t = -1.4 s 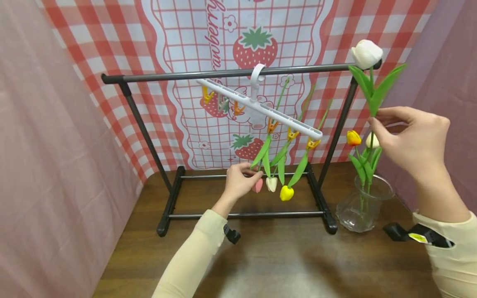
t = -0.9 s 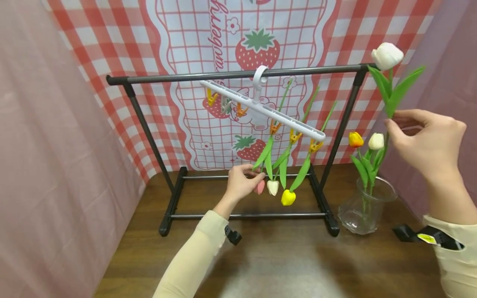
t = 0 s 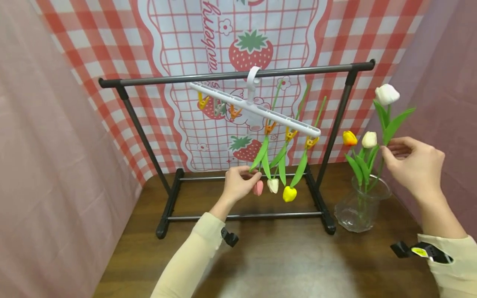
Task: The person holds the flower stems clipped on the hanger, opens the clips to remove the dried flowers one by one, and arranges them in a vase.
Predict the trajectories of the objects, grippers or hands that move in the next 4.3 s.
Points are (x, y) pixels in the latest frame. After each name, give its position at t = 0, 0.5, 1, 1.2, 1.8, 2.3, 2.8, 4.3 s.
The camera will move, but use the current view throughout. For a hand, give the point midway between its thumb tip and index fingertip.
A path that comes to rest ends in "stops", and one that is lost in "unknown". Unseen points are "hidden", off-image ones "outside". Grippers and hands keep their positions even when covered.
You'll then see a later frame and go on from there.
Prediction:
white tulip: (385, 141) (379, 152) (377, 160) (374, 162) (371, 167) (365, 167) stops
left hand: (264, 173) (264, 174) (266, 175) (266, 175) (267, 176) (269, 176) (275, 176) (276, 179)
right hand: (389, 144) (381, 158) (379, 166) (376, 167) (378, 171) (385, 145) (329, 131) (276, 124)

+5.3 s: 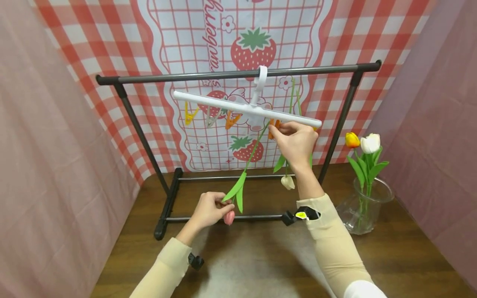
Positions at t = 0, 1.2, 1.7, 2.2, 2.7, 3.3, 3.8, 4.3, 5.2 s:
pink tulip: (241, 180) (244, 211) (258, 202) (262, 197) (286, 178) (393, 130) (388, 145) (381, 156) (364, 172)
left hand: (237, 205) (216, 214) (232, 203) (238, 199) (246, 182) (269, 171) (278, 172) (281, 169) (287, 180)
right hand: (279, 126) (266, 176) (263, 203) (272, 200) (297, 183) (395, 133) (392, 148) (385, 159) (370, 183)

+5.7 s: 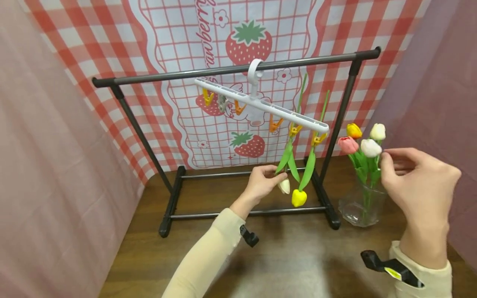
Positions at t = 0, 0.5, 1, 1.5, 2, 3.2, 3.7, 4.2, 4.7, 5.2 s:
cream tulip: (288, 155) (289, 156) (292, 157) (289, 156) (281, 162) (235, 202) (245, 199) (249, 195) (253, 192) (267, 181)
left hand: (289, 174) (292, 176) (297, 179) (296, 179) (281, 186) (219, 212) (229, 205) (234, 193) (238, 189) (241, 174)

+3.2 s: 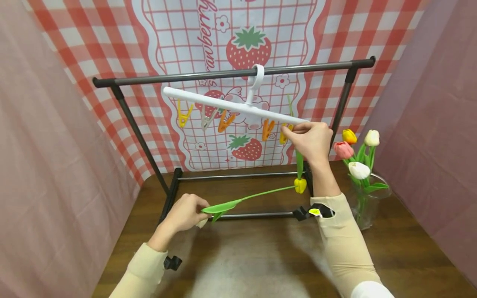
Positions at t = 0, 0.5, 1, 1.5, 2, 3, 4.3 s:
cream tulip: (233, 204) (242, 201) (247, 197) (251, 194) (265, 183) (396, 129) (420, 130)
white clip hanger: (247, 108) (258, 105) stops
left hand: (217, 214) (226, 207) (232, 195) (235, 191) (239, 176) (296, 166) (312, 185)
right hand: (292, 129) (279, 150) (258, 196) (263, 197) (276, 187) (401, 133) (423, 134)

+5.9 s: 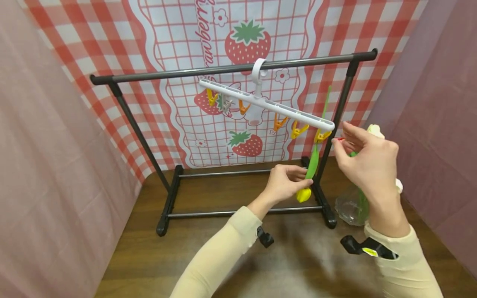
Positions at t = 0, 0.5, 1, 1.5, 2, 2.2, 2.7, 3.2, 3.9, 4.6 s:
yellow tulip: (315, 159) (314, 161) (313, 162) (310, 163) (293, 170) (286, 169) (273, 176) (262, 186) (265, 190) (276, 184)
left hand: (314, 177) (315, 179) (315, 180) (308, 180) (290, 185) (281, 183) (263, 186) (249, 188) (253, 187) (260, 179)
right hand: (343, 130) (324, 127) (324, 128) (323, 131) (324, 130) (322, 131) (323, 130) (323, 133) (275, 179) (283, 184)

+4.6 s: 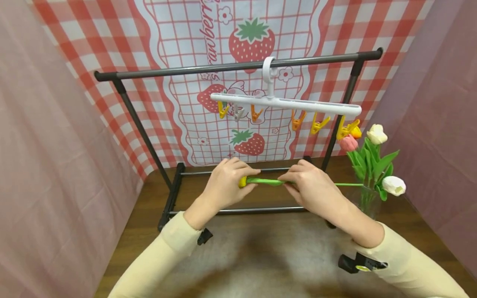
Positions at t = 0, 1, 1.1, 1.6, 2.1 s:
yellow tulip: (279, 182) (387, 127) (385, 131) (389, 140) (381, 152)
left hand: (263, 177) (278, 177) (290, 180) (336, 189) (350, 189)
right hand: (286, 183) (389, 128) (390, 132) (394, 140) (385, 153)

